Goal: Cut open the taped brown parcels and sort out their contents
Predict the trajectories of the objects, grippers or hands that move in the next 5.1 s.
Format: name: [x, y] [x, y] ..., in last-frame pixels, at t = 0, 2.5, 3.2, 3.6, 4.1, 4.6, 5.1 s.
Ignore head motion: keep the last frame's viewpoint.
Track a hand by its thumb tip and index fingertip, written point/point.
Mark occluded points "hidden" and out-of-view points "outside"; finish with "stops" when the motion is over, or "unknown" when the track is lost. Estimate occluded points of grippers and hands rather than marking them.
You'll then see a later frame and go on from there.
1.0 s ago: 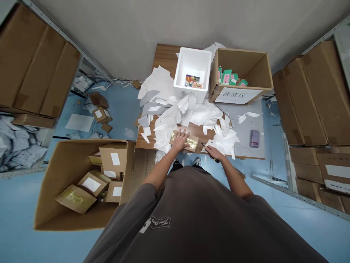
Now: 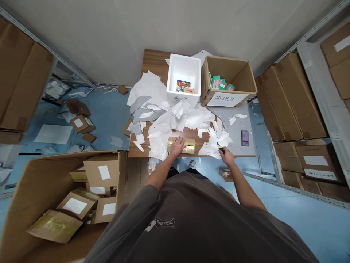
small taped brown parcel: [182, 145] [176, 140] [177, 141] [176, 141] [174, 141] [171, 139] [166, 135]
yellow and black utility knife: [221, 148] [209, 146] stops
green and pink product box: hidden [176, 142] [176, 142] [176, 142] [174, 140] [171, 138] [186, 133]
left hand: [186, 145]/[185, 139] [175, 153]/[175, 147] [180, 157]/[175, 144] [180, 156]/[175, 147] [178, 155]/[170, 146] [176, 153]/[165, 140] [172, 148]/[160, 135]

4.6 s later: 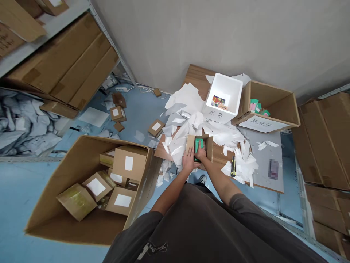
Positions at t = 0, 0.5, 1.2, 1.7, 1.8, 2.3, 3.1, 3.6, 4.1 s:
small taped brown parcel: [199, 148] [195, 144] [194, 141] stops
green and pink product box: [199, 148] [217, 147] [229, 153] [224, 158] stops
left hand: [201, 163]/[194, 148] [199, 158]/[191, 142] [223, 164]/[222, 153] [222, 159]/[228, 153] [223, 160]/[231, 154] [225, 161]/[230, 158] [223, 154]/[228, 150] [227, 161]/[227, 148] [224, 163]/[226, 149]
right hand: [189, 150]/[199, 140] [213, 153]/[224, 140] [229, 155]/[232, 150] [220, 165]/[225, 153] [221, 162]/[227, 151] [222, 162]/[226, 154] [225, 159]/[226, 151] [234, 155]/[233, 153] [227, 161]/[221, 150]

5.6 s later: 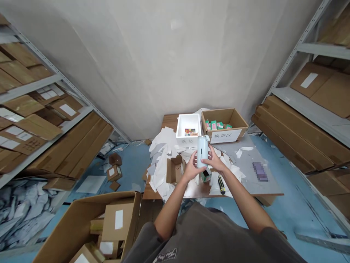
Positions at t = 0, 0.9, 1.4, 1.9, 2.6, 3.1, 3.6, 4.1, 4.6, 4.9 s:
pale blue flask: [202, 152] [199, 153] [202, 151] [202, 154] [201, 154] [206, 163] [208, 164] [208, 166] [209, 172] [207, 172]
left hand: [208, 169]/[198, 151] [203, 167]/[192, 148] [205, 167]/[198, 151] [205, 169]/[196, 151] [207, 171]/[197, 153] [205, 156]/[203, 149] [207, 162]/[205, 154] [207, 165]/[205, 157] [209, 175]/[208, 168] [208, 177]/[204, 168]
right hand: [200, 161]/[206, 143] [198, 160]/[204, 145] [199, 160]/[207, 144] [199, 161]/[209, 145] [201, 165]/[207, 147] [206, 175]/[208, 157] [211, 181]/[211, 166] [206, 179]/[205, 168] stops

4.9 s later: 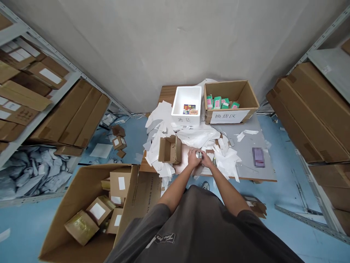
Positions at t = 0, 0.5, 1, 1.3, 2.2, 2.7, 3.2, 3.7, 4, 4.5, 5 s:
green and pink product box: [200, 156] [198, 157] [199, 155] [200, 155] [199, 155] [199, 153] [196, 134] [220, 107] [228, 101] [233, 100] [233, 100]
left hand: [200, 159]/[198, 150] [200, 159]/[195, 150] [200, 157]/[197, 150] [197, 157]/[197, 151] [196, 160]/[196, 150] [198, 156]/[195, 148] [188, 143]/[185, 134] [218, 112]/[215, 104] [225, 100]/[219, 93] [201, 125]/[198, 116] [168, 163]/[167, 157]
right hand: [199, 161]/[198, 151] [198, 162]/[198, 150] [200, 159]/[201, 152] [202, 156]/[202, 151] [199, 159]/[203, 150] [195, 155]/[197, 149] [188, 140]/[192, 135] [221, 109]/[224, 105] [235, 96]/[239, 92] [210, 117]/[213, 111] [167, 157]/[167, 151]

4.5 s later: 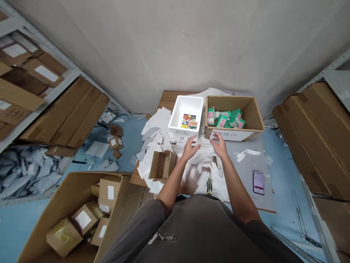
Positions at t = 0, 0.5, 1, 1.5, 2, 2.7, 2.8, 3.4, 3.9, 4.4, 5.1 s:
small taped brown parcel: [163, 166] [164, 166] [174, 169] [200, 174] outside hidden hidden hidden hidden hidden hidden
left hand: [199, 145]/[196, 135] [160, 182]/[160, 174] [165, 186]/[163, 183] [192, 198]/[192, 196] outside [240, 232]/[246, 223] [225, 222]/[230, 211] [151, 201]/[150, 188] [151, 198]/[150, 183] [189, 183]/[192, 170] [201, 174]/[205, 164]
right hand: [209, 139]/[213, 131] [159, 176]/[160, 168] [172, 190]/[175, 185] [204, 202]/[202, 199] outside [275, 256]/[284, 246] [260, 238]/[268, 227] [174, 196]/[177, 182] [179, 191]/[184, 178] [217, 194]/[225, 181] [217, 173]/[217, 166]

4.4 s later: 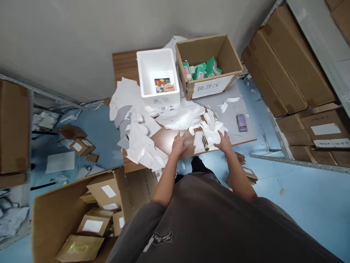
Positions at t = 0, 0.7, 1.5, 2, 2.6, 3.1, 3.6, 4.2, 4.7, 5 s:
large crumpled white paper: [179, 117] [185, 116] [178, 113] [175, 114] [177, 118] [176, 121] [169, 122] [168, 122] [163, 129] [149, 141]
bunch of torn white paper scraps: [213, 131] [213, 132] [213, 125] [215, 124] [224, 129] [217, 132] [216, 134] [217, 135] [218, 133] [208, 139]
left hand: [186, 146]/[186, 134] [194, 136]/[195, 126] [183, 122]/[184, 122] [180, 121]/[179, 125] [178, 127]/[179, 125] [177, 132]/[179, 130] [173, 134]/[171, 131] [174, 135]/[173, 132] [168, 142]/[167, 139] [149, 154]/[149, 152]
right hand: [214, 145]/[217, 131] [207, 130]/[206, 124] [214, 121]/[211, 120] [219, 119]/[217, 117] [230, 123]/[228, 121] [225, 137]/[222, 134] [209, 144]/[214, 135] [214, 143]/[212, 142] [220, 143]/[218, 142] [208, 146]/[206, 145]

